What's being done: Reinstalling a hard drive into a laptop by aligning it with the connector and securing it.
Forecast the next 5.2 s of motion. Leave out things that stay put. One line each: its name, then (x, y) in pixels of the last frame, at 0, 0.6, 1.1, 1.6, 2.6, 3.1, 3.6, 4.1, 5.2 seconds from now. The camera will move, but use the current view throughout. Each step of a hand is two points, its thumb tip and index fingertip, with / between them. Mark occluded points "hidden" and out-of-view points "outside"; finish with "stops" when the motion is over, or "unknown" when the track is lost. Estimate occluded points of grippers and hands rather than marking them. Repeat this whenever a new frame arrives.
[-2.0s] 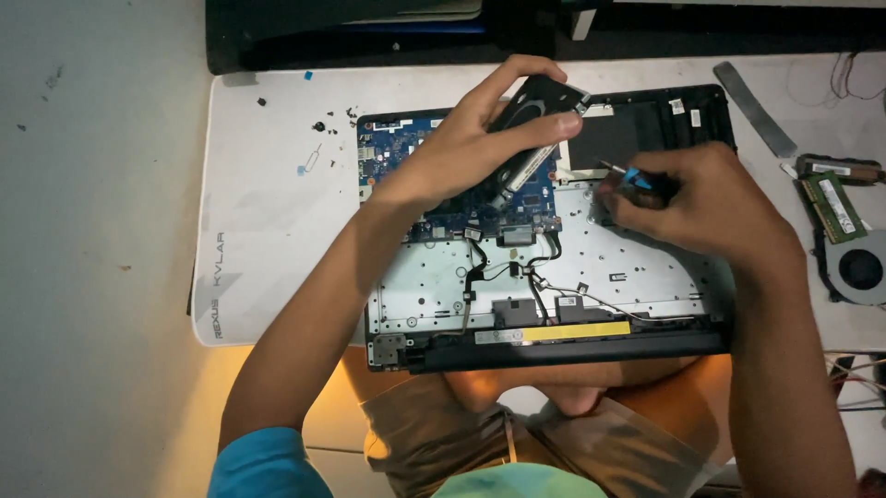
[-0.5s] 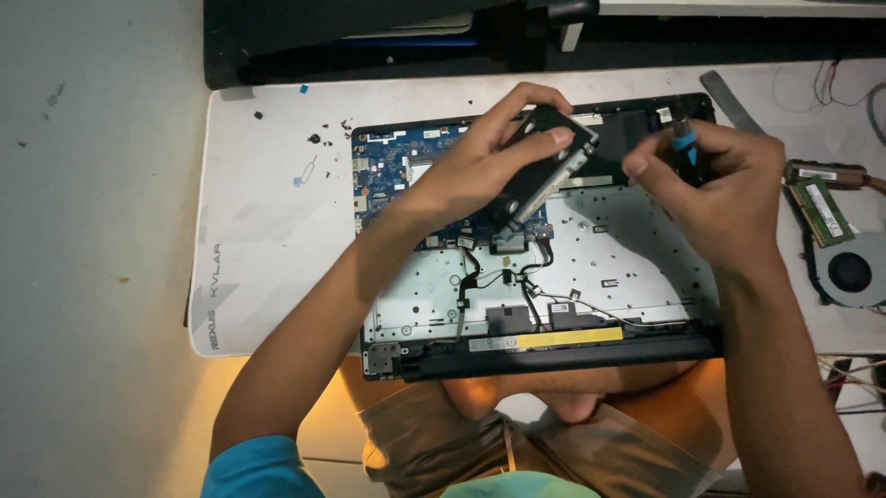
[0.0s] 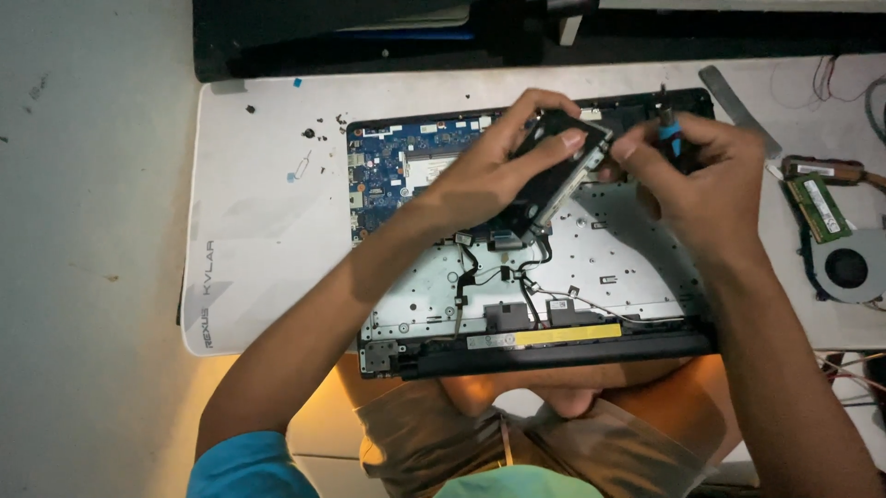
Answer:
black hard drive in metal caddy: (554, 173) (518, 133) (522, 140) (547, 166) (548, 164) (550, 161) (552, 173) (556, 226) (545, 240)
blue and black screwdriver: (670, 136) (589, 207) (618, 180) (673, 138) (679, 136) (675, 133) (669, 136) (647, 149) (640, 156)
tiny screw: hidden hidden hidden hidden (604, 143) (606, 152) (608, 155) hidden (589, 209)
left hand: (569, 138)/(580, 106) (519, 84)/(534, 55) (531, 96)/(543, 67) (562, 130)/(574, 99) (563, 134)/(571, 92) (568, 139)/(574, 90) (573, 152)/(582, 109) (583, 226)/(606, 173) (573, 230)/(589, 203)
right hand: (623, 148)/(623, 149) (571, 218)/(557, 187) (593, 190)/(581, 160) (615, 155)/(636, 133) (610, 154)/(630, 134) (613, 158)/(632, 133) (616, 161)/(627, 136) (609, 197)/(618, 165) (590, 215)/(607, 166)

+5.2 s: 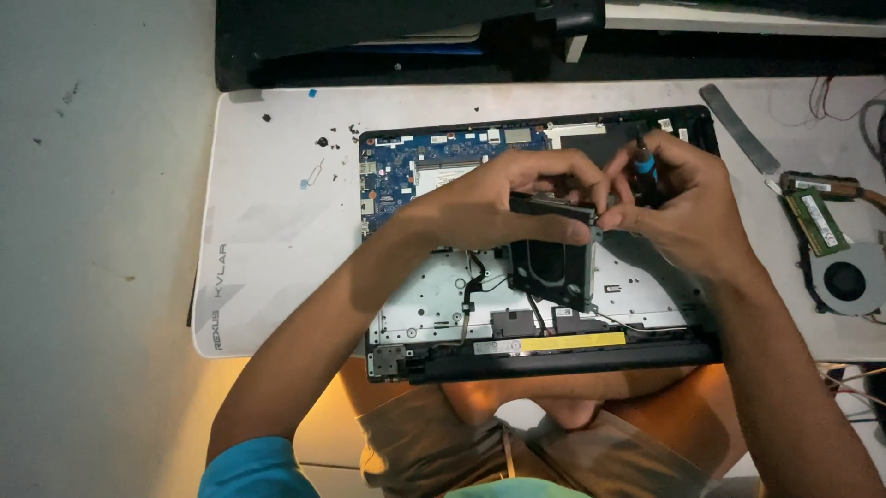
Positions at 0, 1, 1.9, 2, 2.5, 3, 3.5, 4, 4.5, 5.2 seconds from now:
black hard drive in metal caddy: (552, 250) (546, 252) (532, 243) (528, 239) (528, 238) (526, 231) (522, 234) (528, 220) (510, 233) (504, 208)
blue and black screwdriver: (647, 169) (640, 173) (650, 178) (647, 184) (637, 197) (626, 194) (641, 190) (655, 187) (638, 227) (609, 242)
left hand: (581, 241)/(596, 215) (575, 234)/(589, 209) (568, 219)/(573, 192) (564, 214)/(568, 187) (564, 214)/(568, 189) (563, 207)/(559, 181) (564, 213)/(553, 188) (559, 199)/(562, 176) (546, 204)/(558, 189) (542, 168)/(550, 162)
right hand: (596, 226)/(614, 178) (592, 220)/(607, 183) (630, 199)/(637, 146) (631, 203)/(638, 167) (627, 213)/(625, 182) (616, 202)/(613, 183) (603, 202)/(597, 197) (683, 114)/(686, 127) (700, 111)/(640, 177) (593, 269)/(575, 238)

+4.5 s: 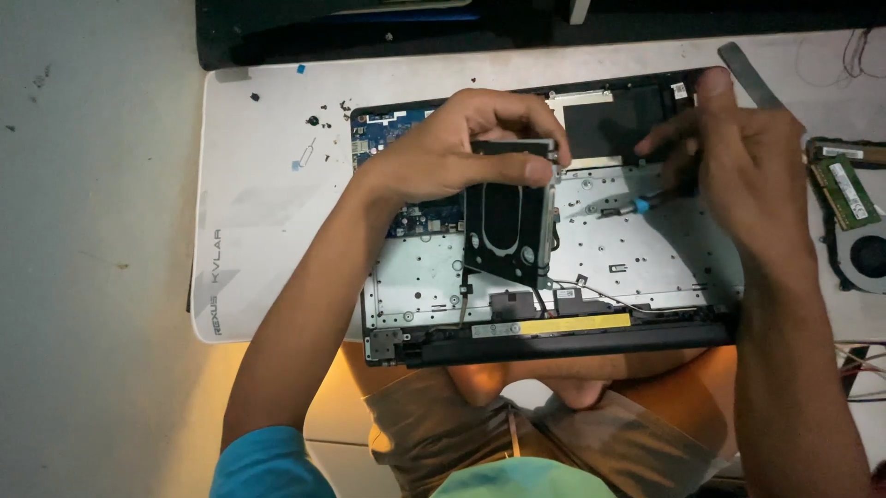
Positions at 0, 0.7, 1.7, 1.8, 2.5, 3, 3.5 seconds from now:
black hard drive in metal caddy: (509, 210) (505, 185) (550, 223) stops
blue and black screwdriver: (648, 203) (617, 220) (706, 148) (702, 146) (702, 157) (671, 130) (666, 126)
left hand: (547, 179)/(561, 163) (544, 140)/(554, 135) (570, 177)/(592, 166) (570, 177)/(593, 168) (576, 177)/(591, 168) (579, 192)/(595, 176) (581, 191)/(600, 175)
right hand: (719, 74)/(652, 149) (600, 249)/(580, 216) (609, 186)/(614, 172) (608, 186)/(613, 172) (612, 187)/(620, 169) (611, 192)/(617, 158) (613, 187)/(614, 151)

